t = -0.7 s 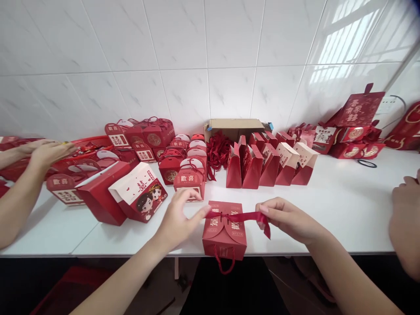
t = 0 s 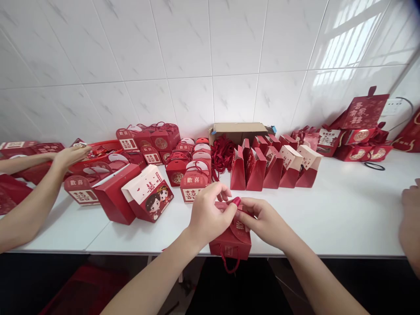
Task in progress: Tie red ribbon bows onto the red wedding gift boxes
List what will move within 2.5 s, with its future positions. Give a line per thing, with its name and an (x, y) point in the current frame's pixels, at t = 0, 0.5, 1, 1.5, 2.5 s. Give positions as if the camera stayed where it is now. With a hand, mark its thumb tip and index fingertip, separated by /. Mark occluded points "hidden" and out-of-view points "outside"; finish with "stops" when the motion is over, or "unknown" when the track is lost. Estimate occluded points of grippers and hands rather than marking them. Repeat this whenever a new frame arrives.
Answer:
red satin ribbon: (231, 205) (213, 222) (218, 212) (225, 203) (223, 209)
red gift box with petal flaps: (230, 234) (221, 234) (226, 233) stops
left hand: (230, 203)/(229, 201) (213, 225)/(219, 209) (212, 210)/(205, 223) (229, 189)/(232, 189) (222, 211)/(222, 211)
right hand: (234, 212)/(228, 211) (221, 223)/(214, 225) (228, 205)/(225, 208) (224, 211)/(225, 220) (228, 212)/(221, 207)

